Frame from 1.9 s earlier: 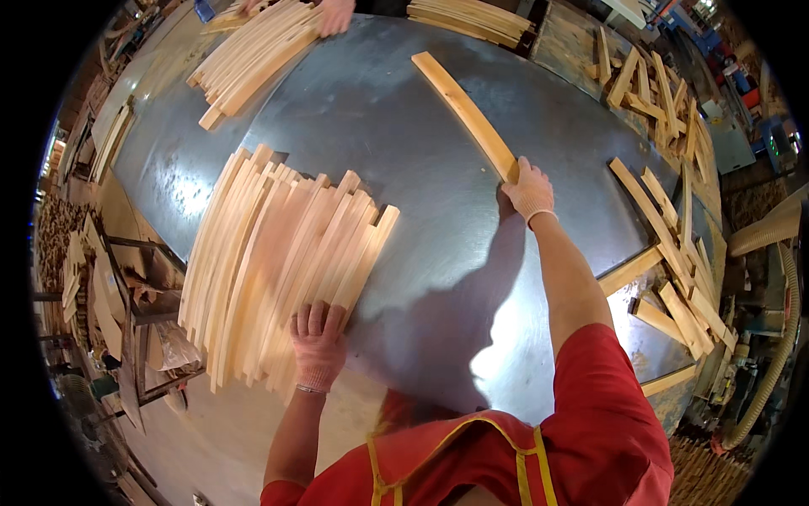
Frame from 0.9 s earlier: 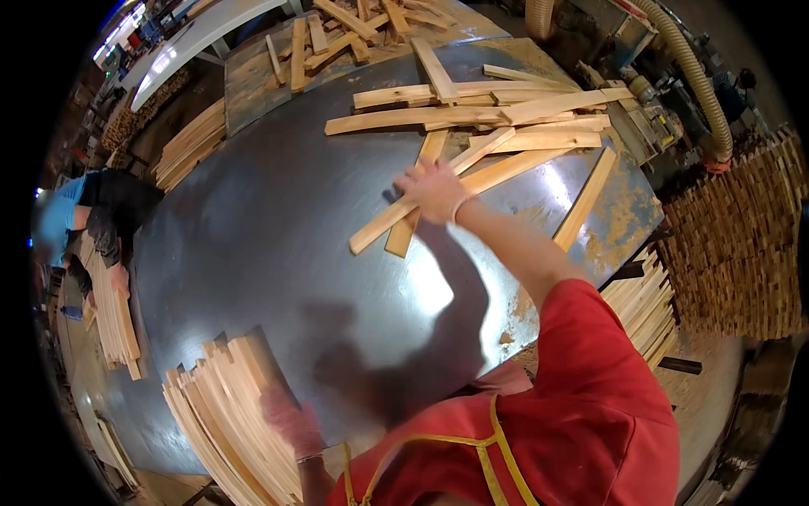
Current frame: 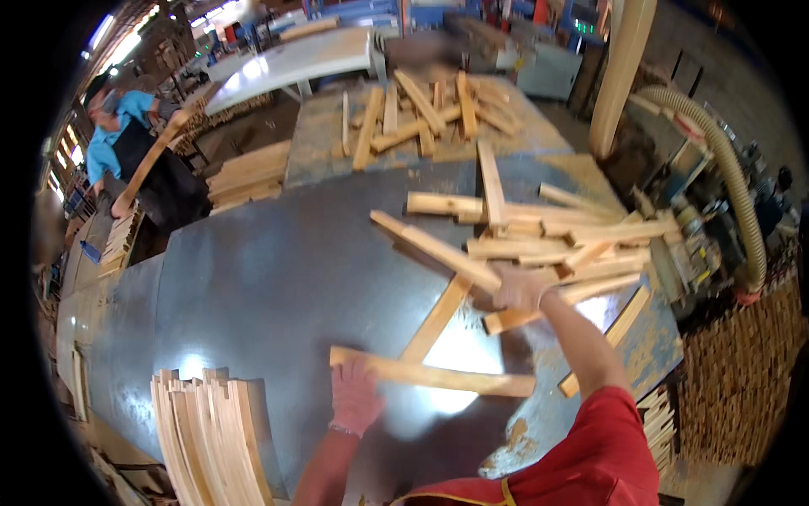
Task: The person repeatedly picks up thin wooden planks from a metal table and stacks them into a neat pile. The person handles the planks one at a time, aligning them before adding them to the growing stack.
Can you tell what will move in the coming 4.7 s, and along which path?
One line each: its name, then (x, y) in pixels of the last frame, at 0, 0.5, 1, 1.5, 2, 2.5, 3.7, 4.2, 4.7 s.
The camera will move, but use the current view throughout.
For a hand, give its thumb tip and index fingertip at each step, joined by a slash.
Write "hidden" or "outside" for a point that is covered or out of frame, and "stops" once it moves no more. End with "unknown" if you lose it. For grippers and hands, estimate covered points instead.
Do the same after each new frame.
thin wooden plank: (432, 376) (442, 360) (442, 360) (430, 369) (409, 388) (402, 398) hidden hidden hidden
thin wooden plank: (449, 257) (343, 401) (301, 455) (270, 460) hidden hidden hidden hidden hidden
thin wooden plank: hidden (336, 375) (274, 456) (257, 460) hidden hidden hidden hidden hidden
pair of wooden planks: hidden (543, 247) (543, 247) (543, 247) (512, 233) (486, 304) (282, 449) hidden hidden
pair of wooden planks: (556, 304) (556, 304) (556, 304) (556, 304) (556, 304) (556, 304) (571, 315) (517, 366) (409, 394)
thin wooden plank: (613, 335) (613, 335) (613, 335) (613, 335) (613, 335) (613, 335) (613, 335) (613, 335) (519, 408)
left hand: (388, 397)/(377, 368) (351, 445)/(344, 417) outside (359, 465)/(340, 439) (393, 421)/(380, 388) (386, 428)/(376, 403) (342, 477)/(323, 451) (460, 428)/(462, 390) (397, 473)/(378, 436)
right hand: (499, 303)/(498, 274) (352, 448)/(361, 420) (291, 461)/(309, 442) (426, 386)/(414, 360) (518, 251)/(529, 211) (496, 334)/(490, 312) (518, 324)/(514, 311) (514, 359)/(515, 344) (511, 415)/(516, 396)

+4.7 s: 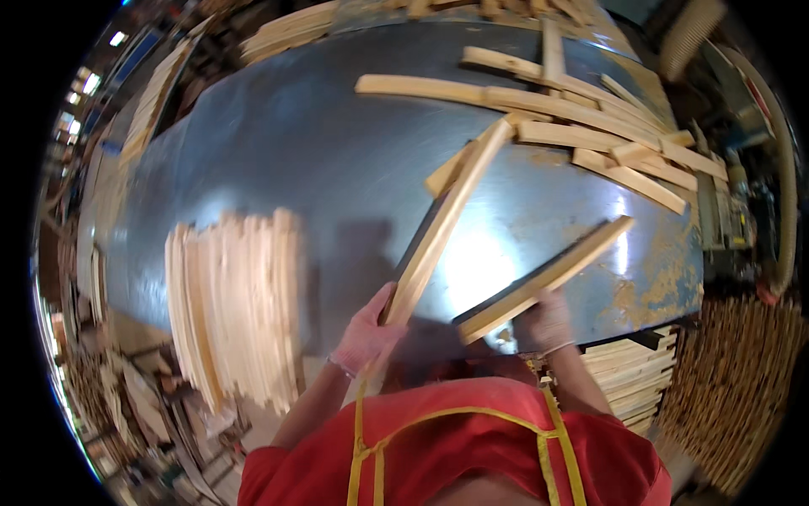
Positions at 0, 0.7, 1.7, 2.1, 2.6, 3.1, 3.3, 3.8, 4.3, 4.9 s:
pair of wooden planks: (436, 234) (207, 377) hidden hidden hidden hidden hidden hidden hidden hidden
thin wooden plank: (546, 280) (313, 313) hidden hidden hidden hidden hidden hidden hidden hidden
pair of wooden planks: (594, 142) (594, 142) (486, 146) (413, 221) (320, 309) hidden hidden hidden hidden hidden
yellowish wooden plank: hidden hidden (608, 186) (608, 186) (608, 186) (574, 144) (546, 143) (350, 325) (251, 332) (245, 321)
thin wooden plank: hidden hidden (586, 223) (586, 223) (586, 223) (586, 223) (586, 223) (586, 223) (559, 238) (493, 287)
left hand: (407, 329)/(393, 285) (306, 499)/(335, 478) (397, 419)/(470, 385) outside outside (444, 248)/(440, 219) (457, 254)/(457, 222) (350, 325)/(354, 306) (286, 338)/(264, 317) (433, 331)/(433, 310)
right hand: (535, 286)/(543, 268) (356, 296)/(357, 286) (539, 161)/(526, 127) (417, 262)/(430, 233) (359, 309)/(367, 290) (576, 192)/(603, 163) (535, 211)/(542, 183) (458, 320)/(439, 281) (521, 271)/(513, 256) (594, 158)/(592, 138)

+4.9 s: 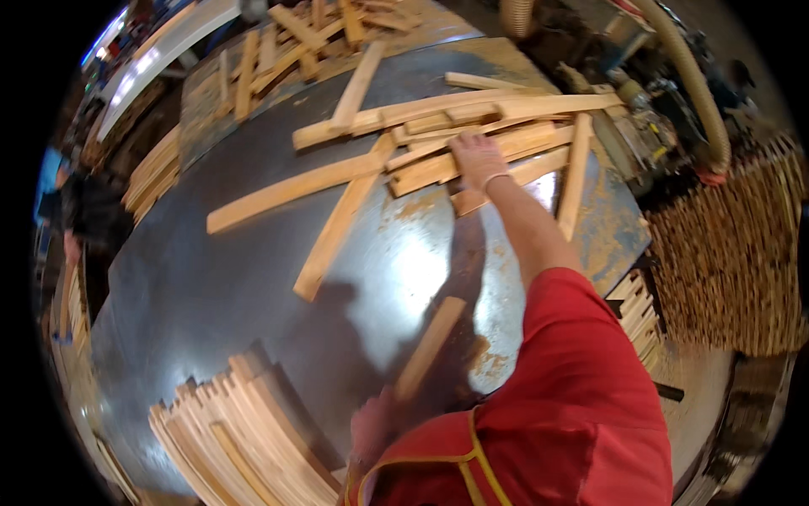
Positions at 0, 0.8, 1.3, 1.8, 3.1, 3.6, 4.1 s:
pair of wooden planks: (474, 158) (598, 374) (600, 416) hidden hidden hidden hidden
thin wooden plank: (341, 221) (341, 221) (341, 221) (353, 201) (298, 402) hidden hidden
thin wooden plank: (358, 85) (358, 85) (358, 85) (358, 85) (358, 85) (358, 87) (351, 122)
left hand: (396, 412)/(387, 394) (328, 441)/(298, 415) (347, 434)/(334, 406) (346, 286)/(325, 256) (355, 461)/(327, 453) (319, 429)/(297, 422) (324, 439)/(299, 428)
right hand: (469, 170)/(458, 150) (594, 363)/(595, 365) (601, 402)/(598, 402) (540, 204)/(538, 167) (332, 422)/(334, 417) (339, 141)/(356, 110) (359, 183)/(352, 154)

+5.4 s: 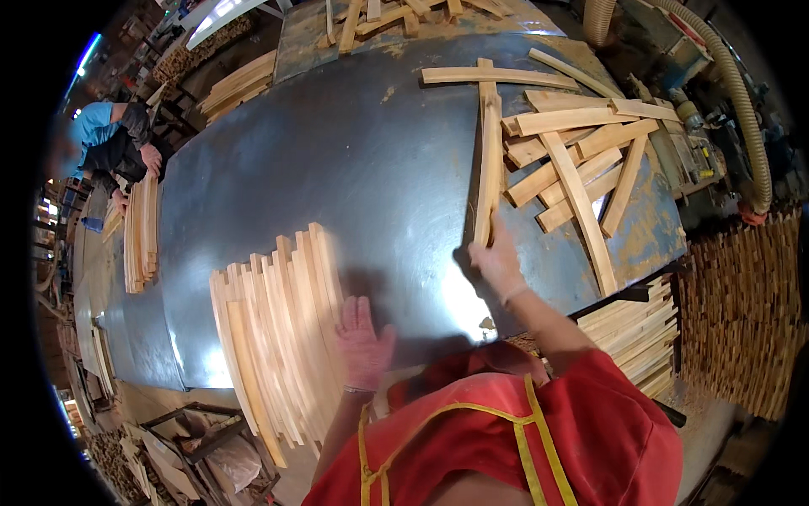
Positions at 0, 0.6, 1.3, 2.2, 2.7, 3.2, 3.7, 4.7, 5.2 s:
bundle of wooden planks: (284, 342) (284, 342) (284, 342) (284, 342) (284, 342) (284, 342) (284, 342) (284, 342) (353, 328)
knotted wooden plank: (488, 164) (393, 255) (365, 309) (329, 310) hidden hidden hidden hidden hidden
thin wooden plank: hidden (480, 140) (433, 239) (433, 239) (606, 306) (577, 324) hidden hidden hidden
knotted wooden plank: hidden hidden hidden (429, 260) (629, 280) (597, 326) hidden hidden hidden
thin wooden plank: hidden hidden hidden (574, 124) (574, 124) (574, 124) (499, 110) (422, 269) (370, 295)
left hand: (386, 329)/(361, 299) (407, 332)/(411, 319) (411, 395)/(386, 375) (380, 347)/(362, 318) (369, 225)/(364, 222) (416, 293)/(406, 273) (387, 329)/(364, 307) (341, 396)/(309, 395) (372, 418)/(381, 413)
right hand: (471, 248)/(490, 217) (471, 182)/(487, 159) (368, 343)/(375, 304) (436, 262)/(420, 257) (622, 275)/(638, 235) (617, 298)/(615, 309) (530, 129)/(530, 88) (453, 315)/(451, 298) (376, 276)/(384, 256)

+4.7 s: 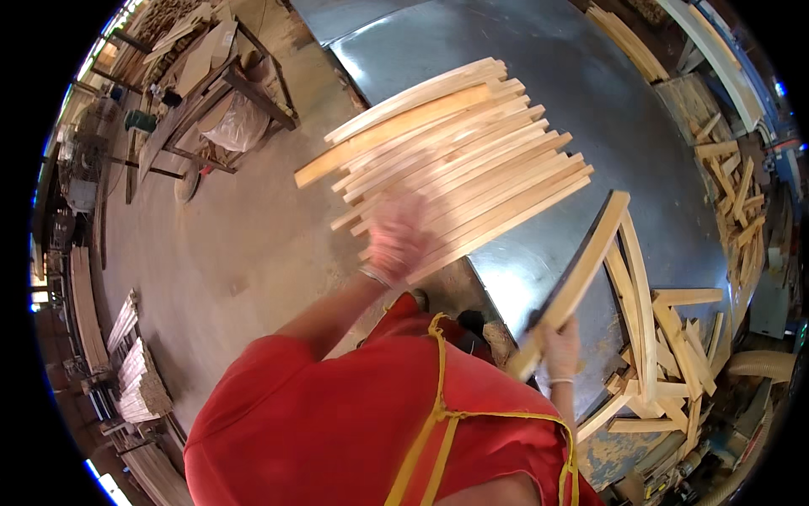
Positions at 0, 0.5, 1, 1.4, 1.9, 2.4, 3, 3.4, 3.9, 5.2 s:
bundle of wooden planks: (449, 171) (509, 229) (537, 222) (722, 144) (505, 216) (471, 165) (392, 71) (365, 38) (357, 27) (357, 27)
yellowish wooden plank: (392, 129) (392, 129) (392, 129) (392, 129) (392, 129) (424, 119) (380, 52) (367, 37) (356, 29) (356, 29)
thin wooden plank: (576, 281) (556, 244) hidden hidden hidden hidden hidden hidden hidden hidden
left hand: (428, 234)/(421, 199) (422, 277)/(417, 280) (530, 200)/(503, 178) (645, 154)/(623, 53) (430, 198)/(451, 184) (382, 155)/(380, 122) (374, 63)/(369, 49) (317, 68)/(314, 52) (301, 101)/(308, 115) (349, 97)/(350, 92)
right hand: (545, 322)/(554, 313) (566, 242)/(571, 241) (567, 219)/(569, 228) (722, 225)/(731, 212) (511, 279)/(536, 259) (495, 224)/(533, 243) (419, 114)/(445, 130) (399, 91)/(425, 97) (416, 112)/(441, 116) (430, 89)/(440, 100)

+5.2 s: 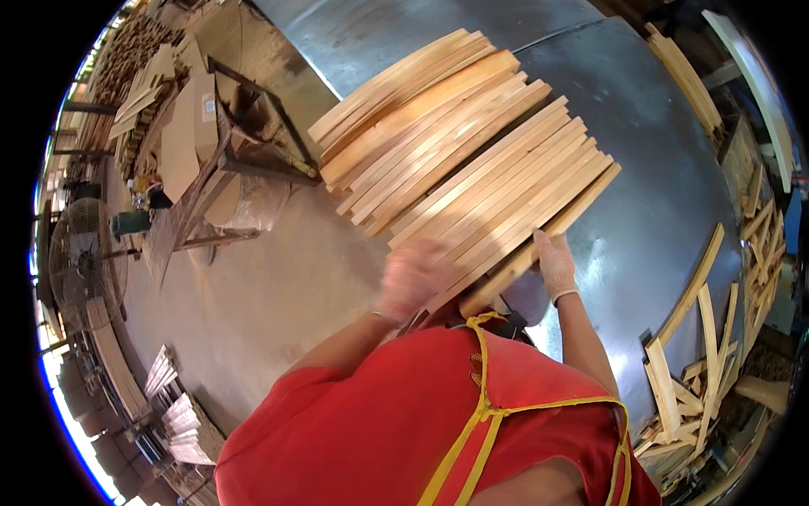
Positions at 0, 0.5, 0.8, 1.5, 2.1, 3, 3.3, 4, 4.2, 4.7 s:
bundle of wooden planks: (461, 171) (473, 164) stops
thin wooden plank: (544, 238) (529, 219) (531, 215) hidden hidden hidden hidden hidden hidden hidden
knotted wooden plank: (693, 285) (693, 285) (693, 285) (642, 287) (449, 93) hidden hidden hidden hidden hidden
thin wooden plank: hidden (705, 292) (705, 292) (705, 292) (660, 265) hidden hidden hidden hidden hidden
pair of wooden planks: hidden hidden hidden hidden hidden (708, 326) (681, 313) (664, 309) (622, 273) (518, 226)
left hand: (454, 266)/(443, 243) (364, 188)/(381, 185) (383, 176)/(388, 154) (599, 284)/(610, 252) (411, 124)/(392, 102) (443, 215)/(421, 201) (445, 224)/(420, 201) (480, 243)/(478, 199) (537, 315)/(538, 276) (480, 265)/(492, 235)
right hand: (537, 227)/(541, 229) (502, 249)/(522, 232) (608, 253)/(607, 251) (653, 303)/(664, 282) (672, 242)/(659, 247) (667, 325)/(675, 329) (656, 341)/(663, 329) (656, 321)/(663, 301) (648, 247)/(639, 243) (506, 278)/(508, 256)

